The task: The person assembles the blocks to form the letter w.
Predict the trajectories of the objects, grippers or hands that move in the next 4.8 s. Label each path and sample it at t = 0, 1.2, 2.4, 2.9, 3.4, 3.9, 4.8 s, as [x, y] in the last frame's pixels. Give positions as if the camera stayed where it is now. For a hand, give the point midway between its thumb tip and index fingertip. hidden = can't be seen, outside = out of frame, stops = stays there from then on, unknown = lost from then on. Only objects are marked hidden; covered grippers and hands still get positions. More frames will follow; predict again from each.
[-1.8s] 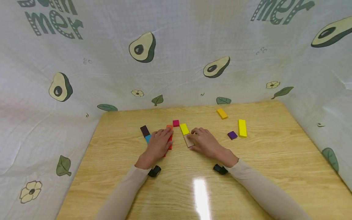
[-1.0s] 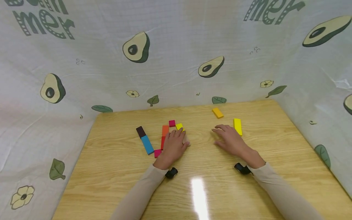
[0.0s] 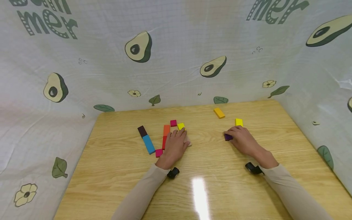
small purple square block: [228, 137] [196, 149] stops
right hand: [229, 138] [197, 151] [198, 149] [222, 134] [240, 130] [243, 130] [239, 129]

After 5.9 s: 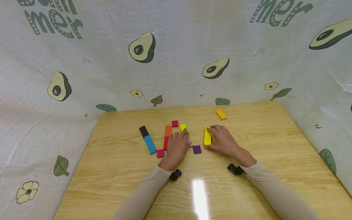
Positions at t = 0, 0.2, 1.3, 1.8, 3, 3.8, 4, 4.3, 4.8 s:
yellow-orange rectangular block: [221, 114] [221, 114] [221, 114] [221, 114] [220, 114] [212, 121] [209, 122] [207, 122] [206, 123]
right hand: [208, 139] [207, 139] [208, 135] [222, 120] [223, 116] [214, 122] [211, 122] [209, 123] [209, 123]

